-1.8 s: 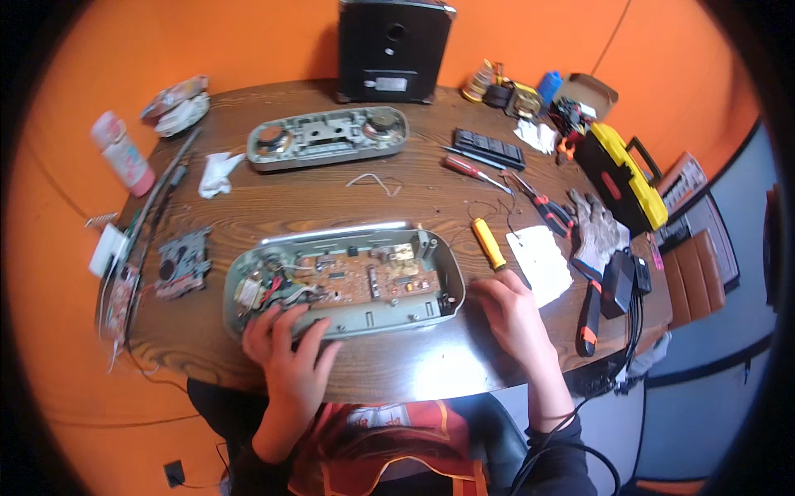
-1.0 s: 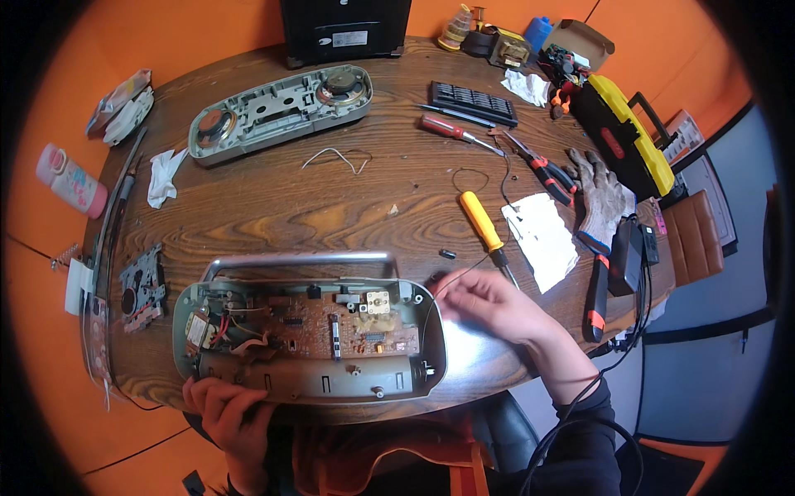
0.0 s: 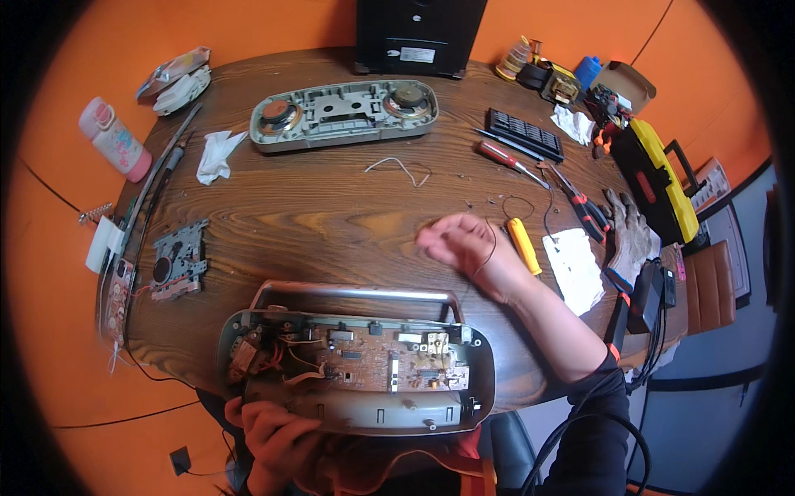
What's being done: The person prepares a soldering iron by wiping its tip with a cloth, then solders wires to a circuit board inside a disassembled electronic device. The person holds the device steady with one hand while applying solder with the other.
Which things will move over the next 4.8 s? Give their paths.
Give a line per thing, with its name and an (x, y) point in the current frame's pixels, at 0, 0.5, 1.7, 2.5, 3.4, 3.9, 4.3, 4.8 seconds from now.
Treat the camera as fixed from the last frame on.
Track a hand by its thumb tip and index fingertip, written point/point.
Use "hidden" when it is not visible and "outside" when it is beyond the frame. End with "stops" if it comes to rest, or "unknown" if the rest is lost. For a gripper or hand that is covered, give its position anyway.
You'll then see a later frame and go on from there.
gray radio housing with circuit board: (358, 370) (352, 364) (379, 315) (374, 309) stops
yellow-handled screwdriver: (527, 252) (527, 252) (560, 221) (692, 251) (516, 323) (488, 396) (486, 400) (509, 395)
thin black wire: (492, 248) (448, 255) (589, 253) (531, 250) (517, 256) (420, 338) (392, 320) (350, 293)
left hand: (315, 430)/(310, 430) (327, 424)/(321, 420) (344, 380)/(337, 375) (392, 419)/(390, 404) (422, 414)/(429, 397) (400, 392)/(400, 366) (421, 375)/(414, 337) (388, 356)/(379, 311)
right hand: (449, 228)/(435, 226) (338, 236)/(321, 244) (558, 217)/(560, 188) (695, 243)/(715, 269) (491, 342)/(508, 324) (468, 381)/(475, 376) (464, 385)/(473, 382) (469, 393)/(498, 376)

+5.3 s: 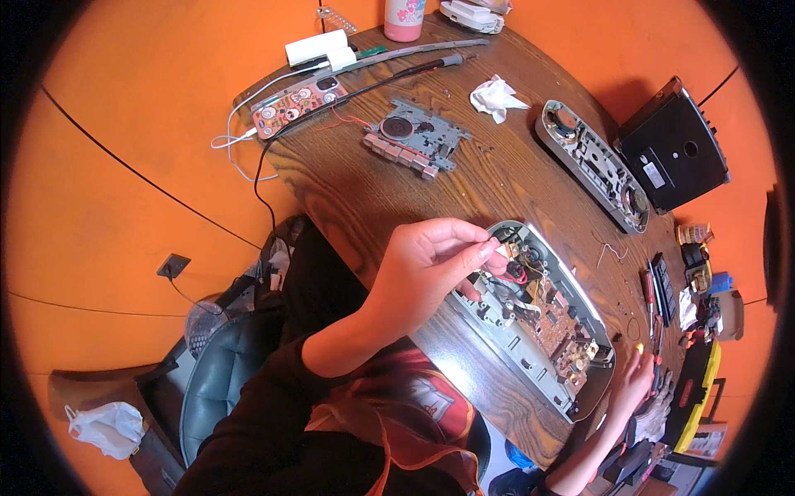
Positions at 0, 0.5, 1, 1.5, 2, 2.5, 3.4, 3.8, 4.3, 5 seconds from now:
gray work glove with blue cuff: (653, 415) (653, 415) (658, 412) (686, 478) (352, 436) (335, 408) (279, 311) (321, 219) (396, 73) (244, 214)
soldering iron: (420, 69) (420, 69) (420, 69) (420, 69) (420, 69) (420, 69) (420, 69) (420, 69) (439, 63) (346, 91)
left hand: (484, 240)/(493, 242) (422, 187)/(415, 170) (382, 194)/(388, 166) outside/(507, 494) (377, 461)/(377, 465) (389, 369)/(396, 320) (224, 245)/(276, 186) (404, 192)/(425, 146) (428, 69)/(415, 65) (301, 161)/(313, 143)
right hand: (636, 351)/(634, 358) (609, 381)/(631, 372) (631, 431)/(634, 425) (655, 478)/(680, 482) (381, 431)/(372, 417) (327, 446)/(317, 458) (315, 419)/(296, 404) (333, 388)/(324, 376) (345, 400)/(342, 393) (381, 416)/(379, 397)

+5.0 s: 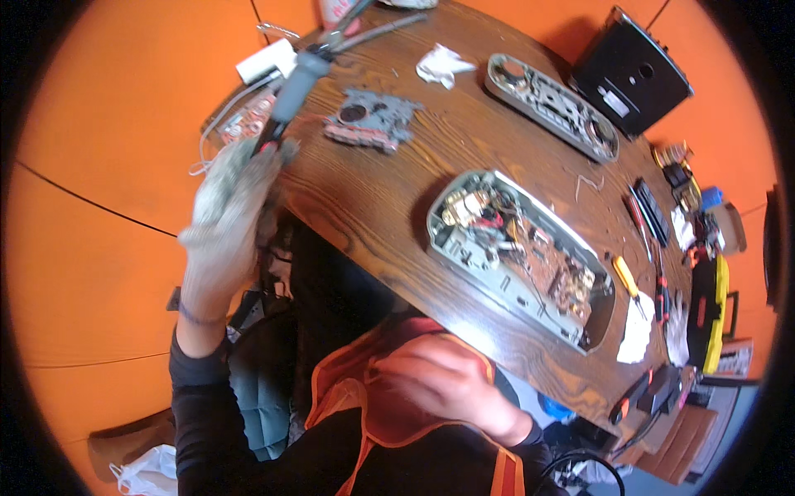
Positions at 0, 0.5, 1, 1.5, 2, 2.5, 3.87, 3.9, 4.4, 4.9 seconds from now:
gray work glove with blue cuff: (230, 217) (315, 292) (359, 312) (357, 309) (357, 309) (358, 307) (356, 290) (355, 288) (355, 268) (350, 271)
soldering iron: (293, 93) (335, 170) (389, 204) (356, 202) (342, 199) (309, 208) (345, 183) (340, 185) (320, 170) (314, 177)
thin black wire: hidden hidden (452, 313) (441, 309) (524, 324) (507, 327) hidden hidden (512, 317) (508, 324)
left hand: (268, 161)/(276, 145) (338, 236)/(356, 232) (410, 275)/(414, 264) (401, 282)/(399, 264) (396, 276)/(399, 262) (384, 262)/(385, 245) (391, 263)/(385, 233) (388, 262)/(381, 232) (377, 240)/(380, 213) (367, 241)/(352, 205)
right hand: (396, 382)/(388, 363) (514, 237)/(520, 217) (471, 312)/(475, 305) (458, 320)/(466, 312) (429, 337)/(421, 306) (410, 320)/(412, 311) (440, 302)/(445, 298) (438, 302)/(442, 297) (422, 294)/(415, 265) (416, 317)/(410, 270)

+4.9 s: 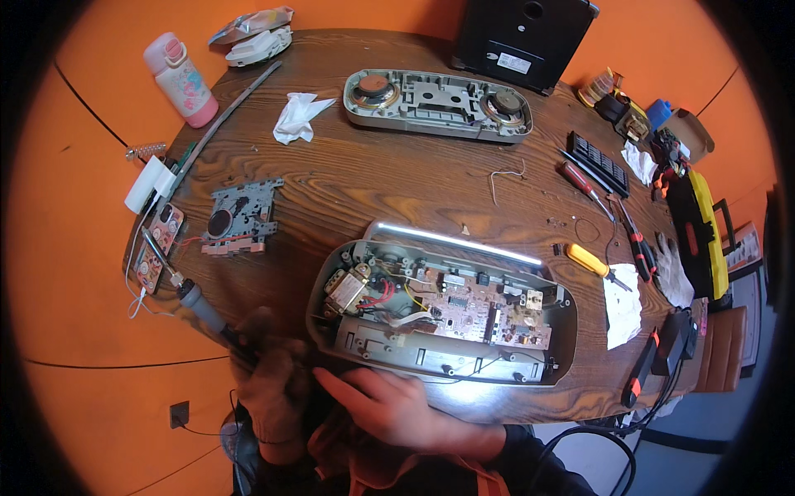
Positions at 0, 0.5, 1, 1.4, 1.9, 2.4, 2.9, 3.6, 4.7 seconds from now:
gray work glove with blue cuff: (273, 382) (273, 379) (268, 387) (278, 407) (268, 405) (288, 399) (278, 396) (268, 416) (267, 416)
soldering iron: (204, 310) (197, 305) (215, 292) (197, 326) (193, 336) (237, 310) (246, 313) (269, 335) (267, 338)
thin black wire: (453, 379) (445, 374) (436, 369) (441, 395) (401, 384) (355, 368) (391, 306) (367, 301) (375, 302)
left hand: (275, 350)/(253, 316) (267, 343)/(262, 311) (272, 349)/(266, 319) (276, 373)/(264, 347) (272, 375)/(264, 341) (322, 373)/(319, 345) (281, 357)/(289, 332) (265, 380)/(281, 357) (260, 383)/(282, 361)
right hand: (355, 401)/(322, 368) (351, 397)/(319, 364) (342, 380)/(323, 353) (340, 403)/(325, 402) (410, 355)/(407, 346) (375, 365)/(370, 359) (407, 309)/(404, 304) (380, 302)/(377, 293) (402, 309)/(390, 305)

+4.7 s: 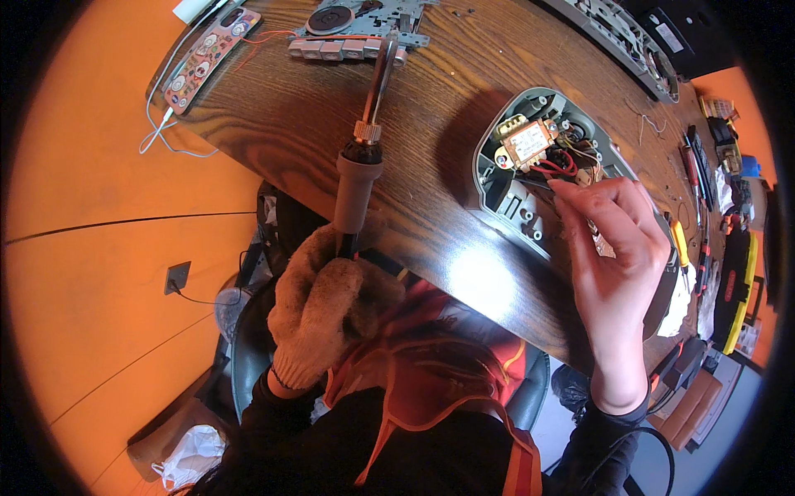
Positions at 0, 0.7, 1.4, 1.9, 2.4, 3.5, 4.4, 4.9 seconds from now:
gray work glove with blue cuff: (323, 305) (396, 315) (403, 324) (404, 280) (369, 278) (373, 273) (362, 275) (423, 297)
soldering iron: (355, 188) (388, 175) (511, 198) (551, 191) (554, 107) (456, 79) stops
thin black wire: (540, 184) (481, 330) (510, 315) (530, 304) hidden (504, 256) (462, 258) (635, 255)
left hand: (332, 254)/(361, 227) (471, 315)/(461, 262) (505, 316)/(492, 255) (501, 284)/(457, 165) (472, 269)/(505, 222) (442, 268)/(453, 245) (429, 255)/(426, 215) (442, 322)/(473, 231)
right hand: (567, 204)/(565, 194) (502, 337)/(499, 319) (527, 264)/(462, 251) (583, 188)/(565, 142) (556, 142)/(538, 105) (489, 73)/(463, 49) (491, 250)/(476, 230) (535, 252)/(540, 239)

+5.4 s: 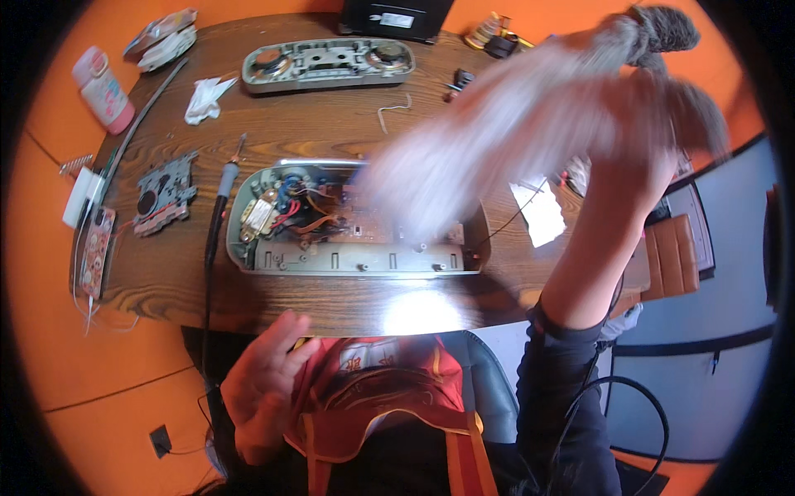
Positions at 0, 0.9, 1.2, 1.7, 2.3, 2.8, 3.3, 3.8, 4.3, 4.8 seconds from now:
gray work glove with blue cuff: (522, 130) (578, 183) (585, 191) stops
soldering iron: (224, 192) (226, 201) (214, 226) (162, 255) (258, 185) (280, 166) (278, 154) (269, 156) (176, 206) (210, 214)
thin black wire: (515, 213) (542, 234) (465, 248) (301, 276) (295, 257) (326, 263) (386, 233) (333, 224) (289, 266) (269, 298)
left hand: (275, 411)/(264, 324) (229, 255)/(216, 254) (196, 286)/(198, 286) (217, 342)/(222, 333) (289, 301)/(288, 279) (335, 266)/(303, 230) (310, 283)/(291, 254) (300, 272)/(280, 278) (211, 279)/(203, 273) (243, 298)/(236, 297)
right hand: (649, 76)/(647, 60) (523, 185)/(526, 152) (353, 281)/(344, 278) (287, 299)/(296, 260) (303, 279)/(273, 179) (414, 240)/(338, 130) (306, 342)/(275, 196) (471, 190)/(459, 183) (381, 302)/(354, 270) (321, 305)/(300, 297)

